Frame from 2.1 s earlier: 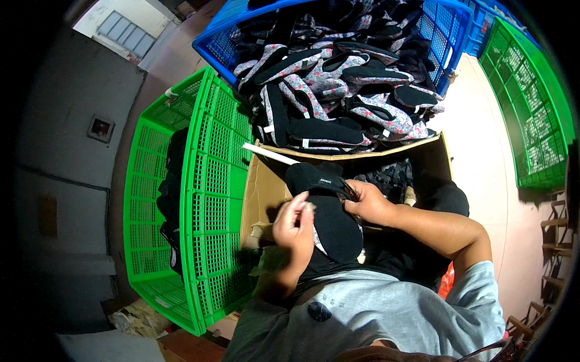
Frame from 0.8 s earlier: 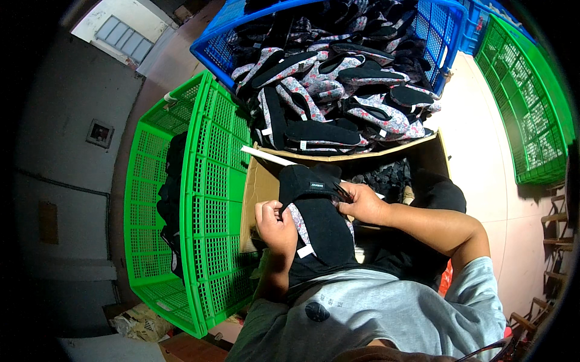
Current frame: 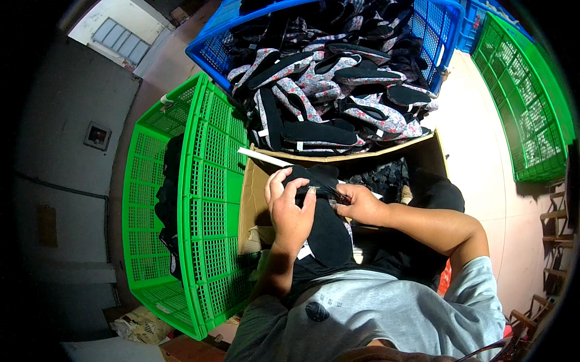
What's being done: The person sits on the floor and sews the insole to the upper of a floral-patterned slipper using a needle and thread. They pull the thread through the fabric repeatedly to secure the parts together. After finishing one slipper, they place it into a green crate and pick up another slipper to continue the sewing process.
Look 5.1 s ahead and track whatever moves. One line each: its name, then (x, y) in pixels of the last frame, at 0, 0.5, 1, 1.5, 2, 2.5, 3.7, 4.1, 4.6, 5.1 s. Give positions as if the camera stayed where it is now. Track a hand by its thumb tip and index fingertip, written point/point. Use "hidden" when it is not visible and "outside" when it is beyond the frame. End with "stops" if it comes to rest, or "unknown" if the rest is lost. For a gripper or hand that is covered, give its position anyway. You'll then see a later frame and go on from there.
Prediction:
black slipper with floral lining: (317, 215) (317, 216) (315, 216) (314, 216) (315, 215) (315, 215) (303, 210) (301, 209) (307, 210) (316, 211)
small dark thread snips: (337, 195) (337, 196) (337, 195) (337, 195) (337, 194) (338, 194) (339, 180) (344, 192) stops
left hand: (310, 191)/(305, 183) (303, 190)/(299, 187) (287, 188)/(286, 188) (271, 189)/(271, 190) (271, 190)/(270, 192) (280, 194)/(276, 190) (265, 199)/(262, 188) (262, 200)/(260, 190) (301, 200)/(299, 190) (317, 194)/(313, 188)
right hand: (334, 209)/(340, 205) (333, 209)/(340, 204) (333, 208)/(338, 203) (333, 208)/(339, 203) (333, 209)/(340, 203) (333, 208)/(340, 202) (335, 188)/(334, 184) (334, 213)/(332, 191) stops

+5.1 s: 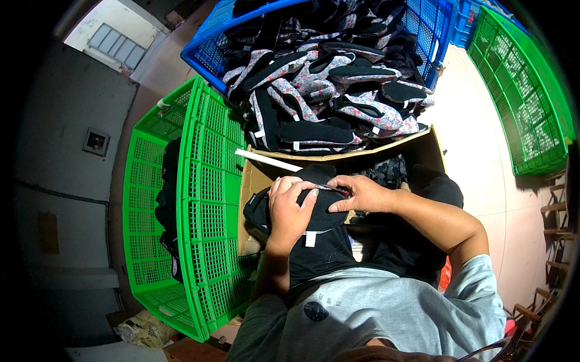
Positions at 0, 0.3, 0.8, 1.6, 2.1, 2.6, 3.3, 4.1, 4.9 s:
black slipper with floral lining: (313, 210) (314, 211) (316, 213) (320, 217) (320, 217) (320, 216) (321, 217) (322, 219) (313, 219)
small dark thread snips: (339, 190) (337, 191) (330, 187) (327, 193) (327, 193) (327, 194) (327, 194) (340, 164) (335, 200)
left hand: (314, 192)/(310, 187) (310, 186)/(307, 186) (313, 186)/(309, 188) (320, 189)/(316, 190) (321, 189)/(317, 189) (322, 188)/(317, 190) (322, 189)/(317, 189) (324, 174)/(318, 174) (303, 177)/(302, 172)
right hand: (331, 212)/(329, 191) (332, 207)/(332, 190) (336, 191)/(334, 185) (335, 197)/(339, 193) (335, 198)/(339, 194) (335, 199)/(339, 195) (335, 198)/(340, 195) (343, 172)/(348, 166) (330, 217)/(317, 194)

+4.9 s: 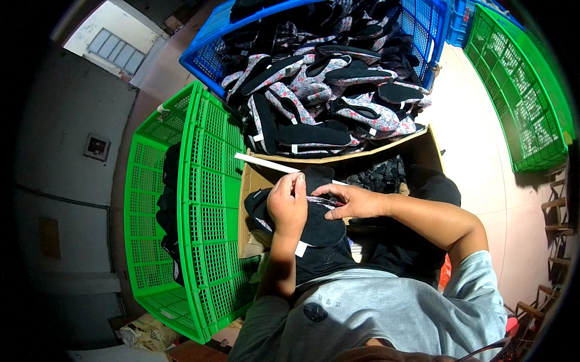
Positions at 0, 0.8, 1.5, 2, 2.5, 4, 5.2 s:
black slipper with floral lining: (311, 220) (299, 171) (278, 190) (280, 189) (282, 188) stops
small dark thread snips: (332, 201) (344, 156) (331, 173) (326, 191) (325, 195) (329, 186) (327, 191)
left hand: (300, 179)/(299, 174) (284, 188)/(285, 179) (274, 195)/(267, 189) (276, 190)/(272, 193) (282, 191)/(278, 193) (285, 189)/(280, 193) (287, 190)/(282, 194)
right hand: (327, 218)/(314, 195) (340, 168)/(328, 160) (331, 179)/(325, 178) (330, 195)/(327, 193) (330, 204)/(327, 196) (333, 195)/(332, 184) (333, 200)/(332, 186)

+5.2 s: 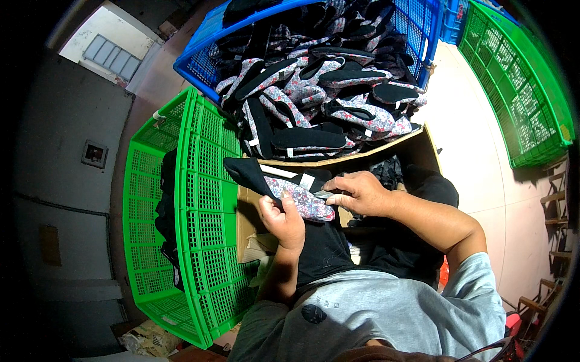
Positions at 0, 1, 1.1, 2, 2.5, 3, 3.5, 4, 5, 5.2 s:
black slipper with floral lining: (280, 190) (280, 190) (280, 190) (282, 190) (282, 190) (282, 190) (281, 190) (285, 190) (354, 204) (339, 223)
small dark thread snips: (324, 195) (329, 181) (333, 173) (329, 178) (332, 179) (337, 171) (348, 165) (334, 204) (370, 198) (360, 223)
left hand: (283, 194)/(279, 199) (284, 194)/(279, 198) (284, 194)/(279, 199) (286, 196)/(282, 198) (287, 196)/(283, 197) (287, 196)/(282, 199) (286, 196)/(281, 200) (284, 195)/(281, 199) (336, 189)/(338, 190) (326, 212)/(329, 208)
right hand: (329, 203)/(328, 190) (333, 192)/(329, 180) (333, 185)/(331, 172) (325, 189)/(327, 193) (323, 190)/(326, 194) (329, 184)/(333, 187) (336, 173)/(339, 170) (329, 226)/(323, 195) (364, 207)/(360, 189) (354, 235)/(345, 221)

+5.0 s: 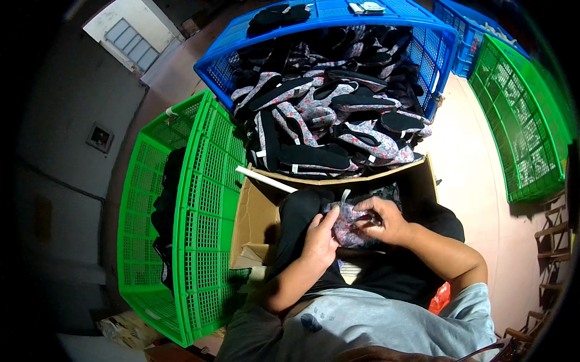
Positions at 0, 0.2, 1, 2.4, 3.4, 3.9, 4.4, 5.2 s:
black slipper with floral lining: (351, 224) (334, 241) (317, 228) (317, 226) (309, 226) (312, 228) (315, 232) (312, 209)
small dark thread snips: (367, 220) (354, 243) (333, 229) (339, 198) (331, 205) (325, 204) (334, 209) (325, 213)
left hand: (335, 209)/(336, 210) (323, 229)/(326, 226) (313, 241)/(305, 239) (327, 239)/(315, 234) (286, 215)/(285, 209) (308, 229)/(304, 213) (305, 235)/(307, 217) (301, 192)/(298, 194)
right hand: (360, 228)/(358, 211) (347, 254)/(340, 239) (323, 238)/(320, 228) (322, 203)/(324, 200) (318, 223)/(316, 204) (311, 222)/(313, 212) (324, 228)/(331, 205) (324, 225)/(325, 215)

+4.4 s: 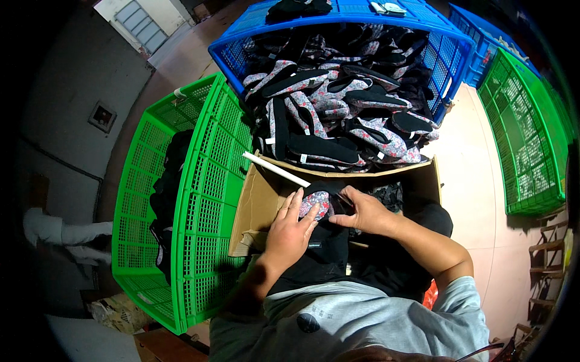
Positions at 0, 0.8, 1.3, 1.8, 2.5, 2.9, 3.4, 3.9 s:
black slipper with floral lining: (324, 222) (321, 200) (312, 196) (339, 199) (332, 187) (323, 194) (310, 227) (308, 226)
small dark thread snips: (344, 200) (335, 204) (337, 203) (374, 165) (384, 160) (378, 168) (374, 170) (361, 200)
left hand: (314, 225)/(318, 206) (311, 182)/(307, 184) (295, 184)/(296, 180) (335, 193)/(340, 176) (332, 207)/(328, 192) (356, 192)/(361, 182) (356, 227)/(358, 211) (348, 233)/(352, 216)
right hand: (334, 219)/(341, 196) (334, 216)/(334, 206) (328, 213)/(332, 210) (358, 169)/(356, 166) (373, 159)/(367, 162) (371, 168)/(358, 167) (366, 178)/(351, 169) (362, 236)/(341, 190)

